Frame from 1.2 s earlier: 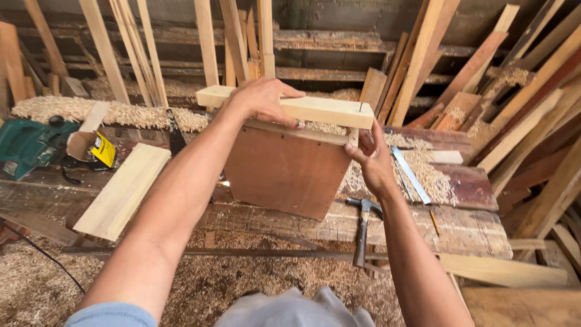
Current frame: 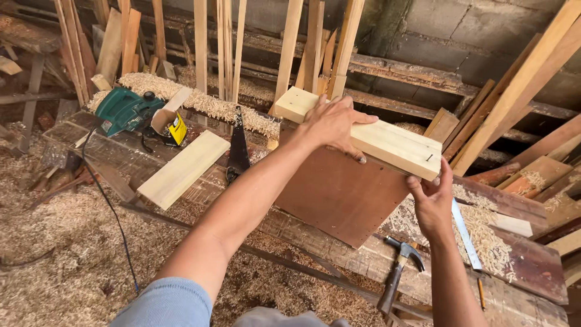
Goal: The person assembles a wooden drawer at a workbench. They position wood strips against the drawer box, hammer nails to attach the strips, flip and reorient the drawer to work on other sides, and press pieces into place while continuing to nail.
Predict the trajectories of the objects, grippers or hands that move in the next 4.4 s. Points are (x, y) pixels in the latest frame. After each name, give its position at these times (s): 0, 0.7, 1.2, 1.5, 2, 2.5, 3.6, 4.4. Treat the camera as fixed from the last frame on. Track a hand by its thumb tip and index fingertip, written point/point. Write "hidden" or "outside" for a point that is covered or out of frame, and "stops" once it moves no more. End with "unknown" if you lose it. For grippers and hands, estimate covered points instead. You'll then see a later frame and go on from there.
pale wood strip with nails: (357, 132) (353, 128) (353, 123) (357, 121) (359, 119) (352, 128) (363, 133) (367, 141)
claw hammer: (396, 272) (396, 272) (396, 272) (396, 272) (396, 272) (398, 274) (343, 57) (299, 97)
left hand: (360, 166)/(375, 119) (360, 165)/(373, 120) (359, 154)/(374, 116) (360, 151)/(375, 114) (366, 151)/(379, 112) (366, 160)/(377, 119) (383, 169)/(388, 120) (386, 167)/(378, 108)
right hand: (407, 177)/(439, 155) (409, 177)/(439, 156) (407, 172)/(443, 153) (412, 167)/(446, 147) (415, 163)/(449, 140) (384, 248)/(411, 260) (373, 66)/(384, 81) (327, 95)/(329, 94)

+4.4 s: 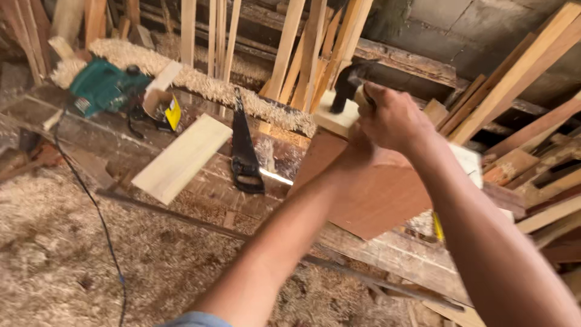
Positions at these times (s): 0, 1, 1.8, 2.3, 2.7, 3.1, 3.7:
pale wood strip with nails: (399, 141) (391, 142) (387, 142) (389, 144) (396, 148) (396, 148) (385, 145)
claw hammer: (368, 102) (543, 112) (570, 189) (554, 159) (377, 123) (394, 104) outside
left hand: (419, 169)/(413, 107) (405, 186)/(399, 117) (395, 181)/(394, 121) (402, 183)/(396, 117) (406, 177)/(396, 114) (405, 181)/(395, 123) (396, 186)/(394, 122)
right hand: (376, 95)/(375, 93) (519, 117)/(518, 109) (531, 174)/(542, 156) (521, 149)/(537, 128) (364, 122)/(365, 113) (375, 104)/(384, 98) (563, 188)/(569, 180)

